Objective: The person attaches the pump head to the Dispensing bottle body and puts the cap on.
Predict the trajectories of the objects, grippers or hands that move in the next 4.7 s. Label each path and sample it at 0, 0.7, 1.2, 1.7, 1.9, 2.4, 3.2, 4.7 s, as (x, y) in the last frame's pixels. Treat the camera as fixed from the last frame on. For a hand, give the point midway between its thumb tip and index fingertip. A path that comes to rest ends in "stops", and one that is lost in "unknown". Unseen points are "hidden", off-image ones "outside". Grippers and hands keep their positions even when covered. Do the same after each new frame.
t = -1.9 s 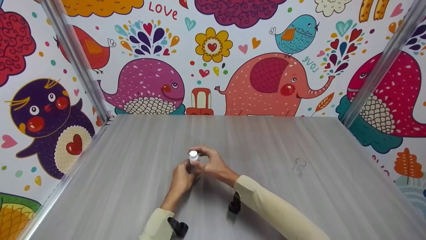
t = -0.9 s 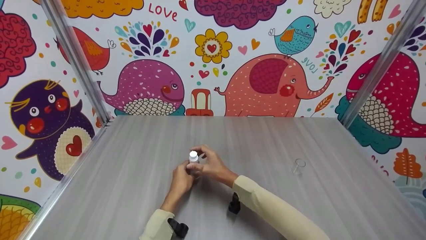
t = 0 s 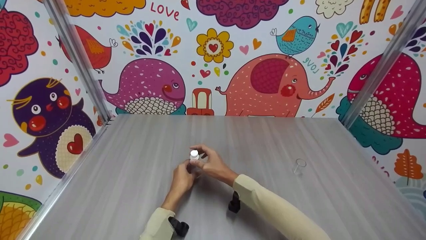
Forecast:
right hand: (189, 159) (190, 156) (189, 161) (189, 162) (189, 162) (189, 162) (194, 160) (217, 160)

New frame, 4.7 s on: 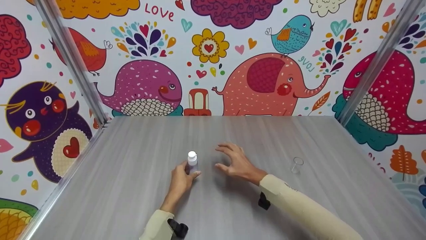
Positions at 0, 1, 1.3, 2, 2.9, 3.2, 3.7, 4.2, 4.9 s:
right hand: (215, 161) (229, 163) (233, 163) (244, 160) (266, 152) (272, 151) (278, 154) (286, 157) (295, 160)

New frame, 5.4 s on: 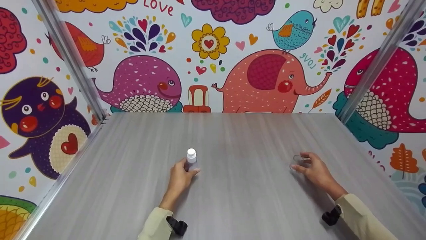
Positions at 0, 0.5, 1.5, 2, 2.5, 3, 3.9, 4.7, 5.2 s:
clear plastic cap: (297, 162) (297, 162) (298, 161) (298, 160) (299, 156) (296, 153) (286, 152) (280, 154) (276, 154)
right hand: (295, 162) (295, 163) (296, 164) (297, 163) (298, 158) (295, 156) (284, 157) (278, 157) (273, 158)

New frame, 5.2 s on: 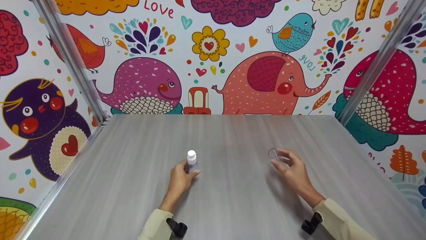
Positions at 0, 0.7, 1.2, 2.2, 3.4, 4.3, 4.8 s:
clear plastic cap: (276, 156) (266, 155) (262, 155) (253, 156) (238, 154) (229, 152) (225, 152)
right hand: (273, 159) (265, 160) (259, 159) (250, 160) (236, 158) (227, 156) (222, 155)

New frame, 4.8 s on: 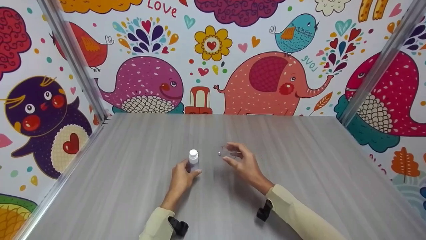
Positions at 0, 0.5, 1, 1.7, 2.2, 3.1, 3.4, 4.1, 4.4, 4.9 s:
clear plastic cap: (226, 152) (224, 152) (219, 151) (213, 150) (207, 148) (201, 147) (198, 147) (196, 148) (194, 150) (193, 154)
right hand: (224, 155) (222, 155) (217, 155) (212, 152) (206, 150) (200, 149) (197, 150) (193, 152) (192, 154) (191, 158)

